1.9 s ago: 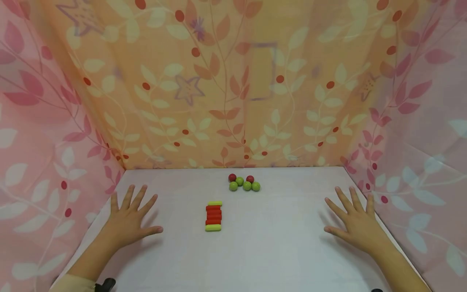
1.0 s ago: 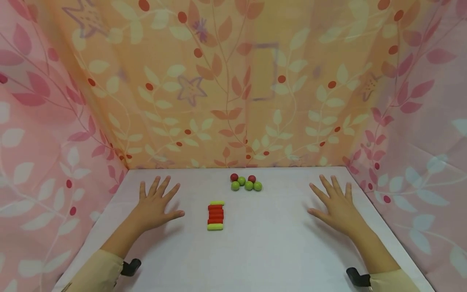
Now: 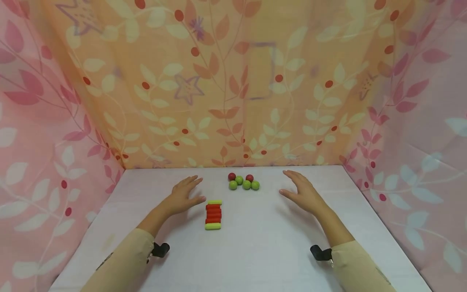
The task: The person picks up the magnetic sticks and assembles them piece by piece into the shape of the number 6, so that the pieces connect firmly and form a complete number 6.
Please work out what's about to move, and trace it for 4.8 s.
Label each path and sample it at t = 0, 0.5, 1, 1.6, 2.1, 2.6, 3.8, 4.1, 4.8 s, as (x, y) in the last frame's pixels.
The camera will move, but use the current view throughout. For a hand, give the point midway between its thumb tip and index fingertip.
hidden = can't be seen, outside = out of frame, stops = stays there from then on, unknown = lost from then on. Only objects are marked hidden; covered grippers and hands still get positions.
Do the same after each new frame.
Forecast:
light green magnetic stick: (215, 202) (215, 202) (215, 202) (215, 202) (216, 201) (215, 201) (218, 197) (228, 197) (248, 201)
green magnetic ball: (255, 185) (255, 185) (255, 185) (255, 185) (256, 185) (256, 186) (265, 200) stops
left hand: (202, 189) (207, 193) (211, 199) (211, 201) (212, 201) (212, 201) (215, 199) (225, 199) (245, 203)
right hand: (282, 183) (271, 179) (262, 182) (257, 185) (256, 185) (256, 185) (265, 201) stops

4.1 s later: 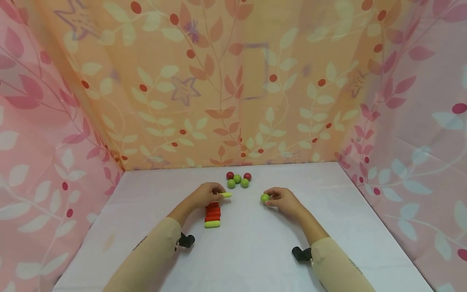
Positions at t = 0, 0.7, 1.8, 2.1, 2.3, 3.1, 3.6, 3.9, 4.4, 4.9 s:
light green magnetic stick: (225, 195) (246, 198) (253, 201) stops
green magnetic ball: (231, 183) (231, 183) (231, 183) (231, 183) (231, 183) (231, 183) (232, 184) (232, 183) (232, 186) (236, 196)
left hand: (223, 197) (243, 200) (250, 202) (250, 201) (251, 201) (232, 181) (231, 182) (231, 184) (231, 187) (236, 198)
right hand: (264, 199) (264, 201) (258, 200) (255, 202) stops

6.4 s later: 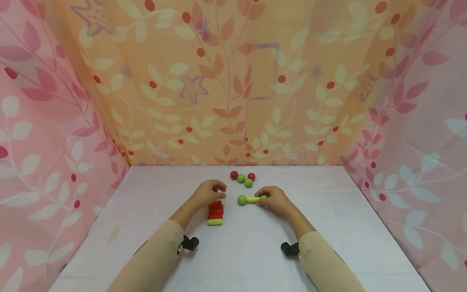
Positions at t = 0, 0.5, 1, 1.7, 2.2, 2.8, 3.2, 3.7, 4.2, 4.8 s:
red magnetic stick: (216, 203) (216, 203) (216, 203) (216, 202) (216, 198) (227, 205) (232, 205) (236, 204) (240, 204) (243, 207)
left hand: (224, 193) (212, 200) (209, 203) (211, 204) (212, 201) (223, 209) (229, 209) (233, 208) (237, 210) (242, 214)

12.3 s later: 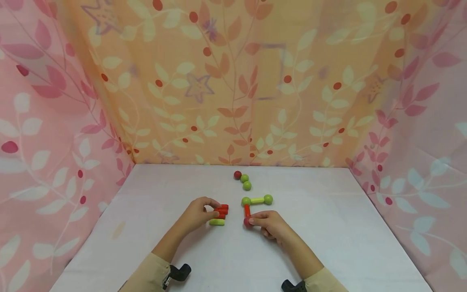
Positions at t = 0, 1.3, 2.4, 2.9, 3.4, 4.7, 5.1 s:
light green magnetic stick: (217, 222) (218, 223) (228, 224) (236, 223) (240, 223) (243, 225) (243, 226)
left hand: (218, 212) (213, 225) (224, 229) (233, 230) (236, 230) (243, 234) (243, 235)
right hand: (249, 222) (249, 221) (247, 217) (246, 216) (246, 215) (244, 214) (248, 209)

